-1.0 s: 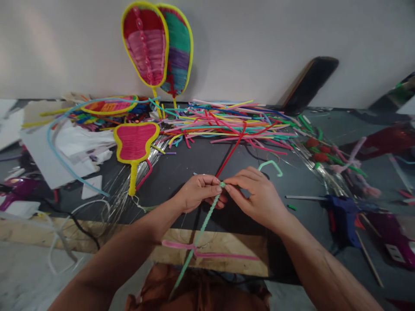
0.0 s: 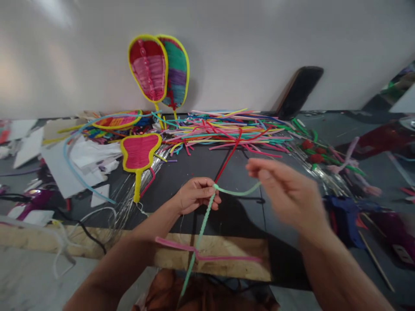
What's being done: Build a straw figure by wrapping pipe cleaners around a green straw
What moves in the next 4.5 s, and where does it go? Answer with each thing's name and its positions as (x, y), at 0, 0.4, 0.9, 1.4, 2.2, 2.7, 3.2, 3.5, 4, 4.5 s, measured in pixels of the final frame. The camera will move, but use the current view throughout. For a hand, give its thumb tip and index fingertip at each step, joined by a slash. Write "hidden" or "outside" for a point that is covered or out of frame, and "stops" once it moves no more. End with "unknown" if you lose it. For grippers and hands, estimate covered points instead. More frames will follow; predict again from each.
green and pink pipe cleaner figure: (205, 220) (209, 221) (205, 218) (207, 216) (207, 214) (207, 216) (206, 220) (206, 221) (205, 218) (194, 211)
left hand: (216, 191)/(215, 193) (217, 200)/(217, 201) (216, 189)/(215, 196) (217, 188)/(215, 194) (215, 190)/(213, 182) (216, 190)/(214, 188) (214, 193)/(215, 190) (215, 193)/(215, 191) (212, 195)/(217, 187) (200, 178)/(201, 176)
right hand: (260, 174)/(249, 162) (280, 156)/(277, 151) (228, 191)/(220, 198) (229, 189)/(218, 192) (231, 189)/(221, 186) (230, 190)/(220, 193) (226, 192)/(220, 197) (227, 193)/(221, 198) (224, 195)/(218, 184) (229, 185)/(219, 176)

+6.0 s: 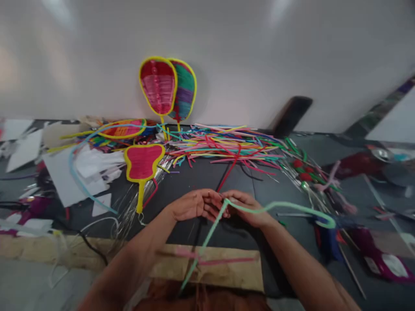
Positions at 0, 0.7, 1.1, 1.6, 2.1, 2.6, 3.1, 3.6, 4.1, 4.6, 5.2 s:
green and pink pipe cleaner figure: (213, 229) (212, 239) (217, 236) (216, 238) (214, 235) (207, 237) (213, 232) (214, 232) (200, 222) (216, 231) (225, 215)
left hand: (201, 198)/(219, 200) (229, 208)/(228, 196) (235, 206)/(225, 203) (232, 212)/(225, 207) (230, 206)/(222, 206) (220, 202)/(214, 202) (223, 208)/(222, 201) (226, 208)/(221, 205) (209, 187)/(206, 188) (229, 199)/(221, 200) (198, 169)/(203, 169)
right hand: (229, 198)/(221, 197) (235, 211)/(230, 192) (239, 204)/(233, 199) (240, 202)/(234, 205) (243, 197)/(233, 202) (239, 204)/(235, 198) (233, 200)/(230, 199) (234, 199)/(230, 200) (250, 191)/(258, 174) (236, 201)/(231, 196) (252, 187)/(248, 187)

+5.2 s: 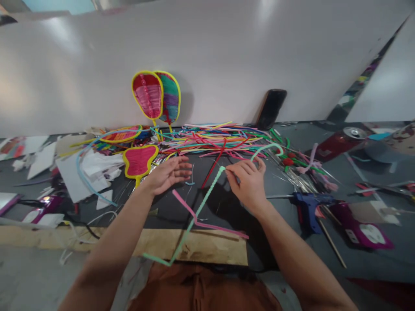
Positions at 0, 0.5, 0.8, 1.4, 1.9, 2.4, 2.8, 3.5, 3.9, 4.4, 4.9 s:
green and pink pipe cleaner figure: (206, 197) (204, 184) (202, 187) (197, 190) (204, 189) (208, 188) (208, 187) (213, 185) (214, 183) (216, 177) (187, 202)
left hand: (181, 159)/(188, 161) (172, 219)/(185, 200) (187, 209)/(188, 205) (178, 208)/(177, 209) (201, 195)/(207, 188) (208, 188)/(209, 190) (209, 186)/(209, 190) (215, 185)/(212, 188) (214, 182)/(212, 186) (208, 182)/(213, 172) (202, 175)/(209, 175)
right hand: (228, 171)/(226, 172) (233, 167)/(230, 166) (230, 169)/(227, 169) (225, 178)/(222, 180) (217, 187)/(212, 189) (215, 189)/(211, 190) (217, 187)/(213, 188) (219, 186)/(218, 188) (220, 184)/(219, 187) (228, 174)/(224, 174) (218, 177)/(213, 178)

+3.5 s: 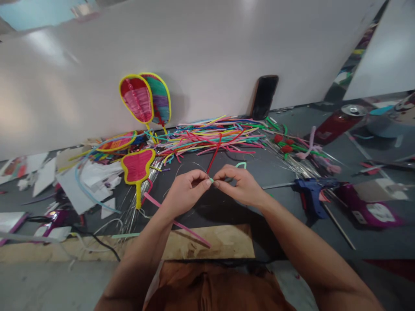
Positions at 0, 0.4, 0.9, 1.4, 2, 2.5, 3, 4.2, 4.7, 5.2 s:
green and pink pipe cleaner figure: (209, 182) (210, 180) (211, 175) (182, 203) outside (188, 240) (187, 221) (188, 222) (185, 224) (180, 225)
left hand: (211, 182)/(209, 185) (211, 179)/(210, 183) (201, 181)/(206, 170) (194, 174)/(201, 173) (148, 285)/(156, 262) (185, 213)/(190, 209) (184, 197)/(188, 196) (185, 196)/(187, 195) (186, 197)/(189, 196) (185, 198)/(185, 199)
right hand: (216, 183)/(215, 185) (217, 180)/(216, 184) (224, 170)/(220, 169) (210, 174)/(206, 176) (163, 274)/(162, 246) (191, 192)/(197, 198) (198, 190)/(198, 190) (196, 203)/(197, 202) (186, 202)/(187, 201) (182, 199)/(171, 194)

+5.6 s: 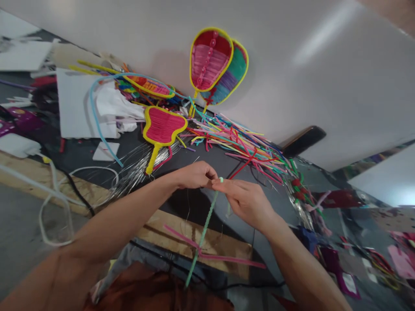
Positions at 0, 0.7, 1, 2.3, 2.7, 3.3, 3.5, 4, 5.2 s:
green and pink pipe cleaner figure: (208, 219) (209, 218) (210, 215) (211, 215) (210, 219) (219, 217) (219, 217) (219, 218) (231, 219)
right hand: (228, 191)/(210, 188) (222, 197)/(218, 196) (230, 179)/(221, 175) (238, 205)/(229, 212) (220, 208)/(222, 218) (245, 158)/(226, 157) (235, 158)/(222, 157) (243, 190)/(232, 187) (248, 194)/(242, 162)

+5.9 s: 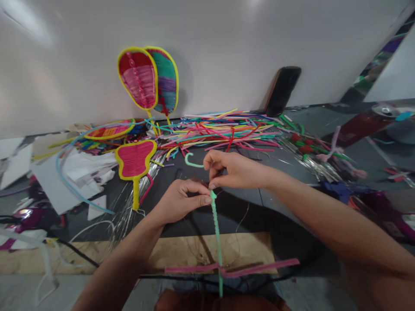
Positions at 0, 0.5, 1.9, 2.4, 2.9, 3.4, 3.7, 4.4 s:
green and pink pipe cleaner figure: (216, 225) (215, 225) (219, 227) (219, 228) (217, 227) (219, 228) (223, 231) (232, 237)
left hand: (213, 200)/(212, 201) (215, 199)/(213, 195) (215, 200)/(219, 195) (219, 202)/(218, 196) (212, 196)/(215, 199) (216, 201)/(221, 197) (214, 211)/(222, 184) (180, 219)/(186, 195)
right hand: (211, 187)/(206, 174) (218, 191)/(219, 193) (217, 195)/(224, 196) (219, 197)/(224, 200) (226, 202)/(221, 202) (227, 198)/(225, 204) (226, 201)/(223, 204) (235, 204)/(228, 208)

